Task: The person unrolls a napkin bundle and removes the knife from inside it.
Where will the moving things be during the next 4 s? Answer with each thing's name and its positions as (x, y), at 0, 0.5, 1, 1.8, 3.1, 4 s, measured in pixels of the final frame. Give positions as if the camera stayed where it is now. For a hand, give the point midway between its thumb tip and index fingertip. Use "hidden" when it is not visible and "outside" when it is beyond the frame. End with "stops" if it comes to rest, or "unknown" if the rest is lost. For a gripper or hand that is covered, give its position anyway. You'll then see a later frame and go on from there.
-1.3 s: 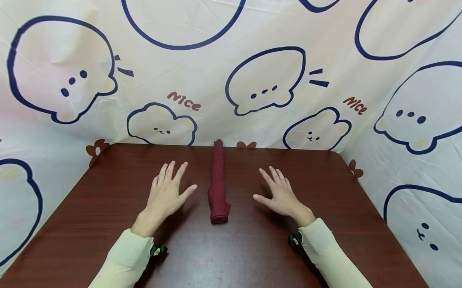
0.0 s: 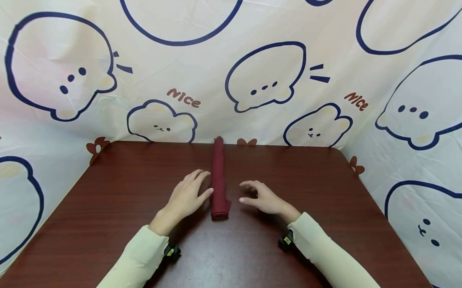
left hand: (207, 182) (221, 192) (220, 191) (218, 200) (218, 198) (215, 196)
right hand: (235, 192) (228, 194) (225, 192) (223, 207) stops

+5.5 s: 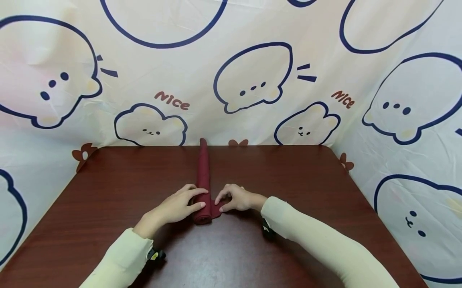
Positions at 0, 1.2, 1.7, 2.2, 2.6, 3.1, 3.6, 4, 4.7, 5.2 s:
dark red rolled cloth napkin: (204, 183) (205, 183) (201, 185) (196, 188) (195, 189) (195, 189) (195, 188) (197, 186) (195, 187) (192, 189)
left hand: (202, 197) (208, 199) (200, 199) (189, 201) (187, 201) (187, 201) (189, 200) (199, 197) (197, 203) (191, 203)

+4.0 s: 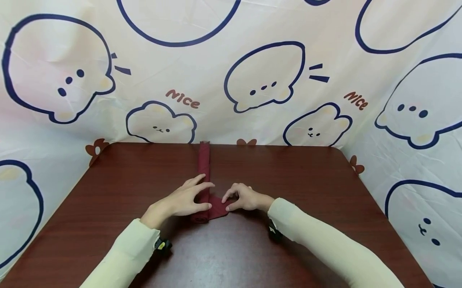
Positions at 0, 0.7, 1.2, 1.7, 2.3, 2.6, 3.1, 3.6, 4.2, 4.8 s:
dark red rolled cloth napkin: (205, 184) (204, 185) (200, 187) (196, 186) (192, 188) stops
left hand: (207, 195) (205, 201) (199, 201) (193, 200) (183, 200) (178, 201) (177, 202) (178, 196) (189, 195) (191, 199)

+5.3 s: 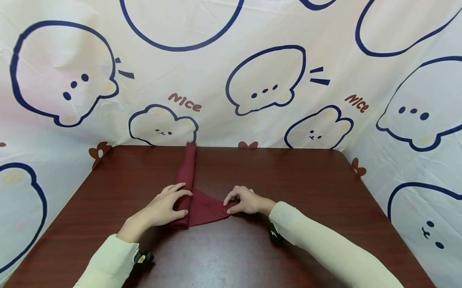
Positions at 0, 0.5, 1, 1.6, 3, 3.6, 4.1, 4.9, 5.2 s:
dark red rolled cloth napkin: (187, 190) (183, 193) (181, 194) (181, 193) (210, 194) (228, 194) (238, 193) stops
left hand: (184, 203) (176, 202) (171, 201) (173, 201) (201, 202) (218, 202) (229, 201) (230, 199) (237, 199)
right hand: (221, 210) (221, 210) (221, 210) (220, 209) (245, 209) (263, 210) (273, 210) stops

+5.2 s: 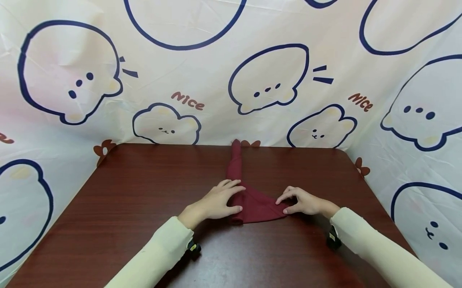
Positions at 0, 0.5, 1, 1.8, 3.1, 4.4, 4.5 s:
left hand: (239, 198) (241, 203) (238, 203) (224, 203) (222, 198) (232, 203) (232, 203)

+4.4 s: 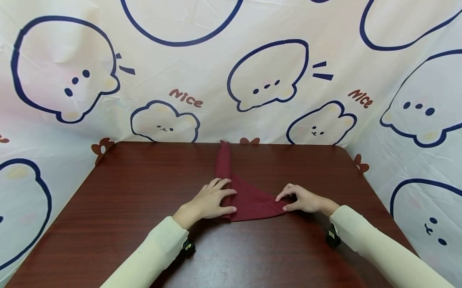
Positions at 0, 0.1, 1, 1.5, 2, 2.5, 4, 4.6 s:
left hand: (231, 201) (231, 201) (227, 200) (223, 199) (220, 199) (213, 198) (207, 198) (213, 196)

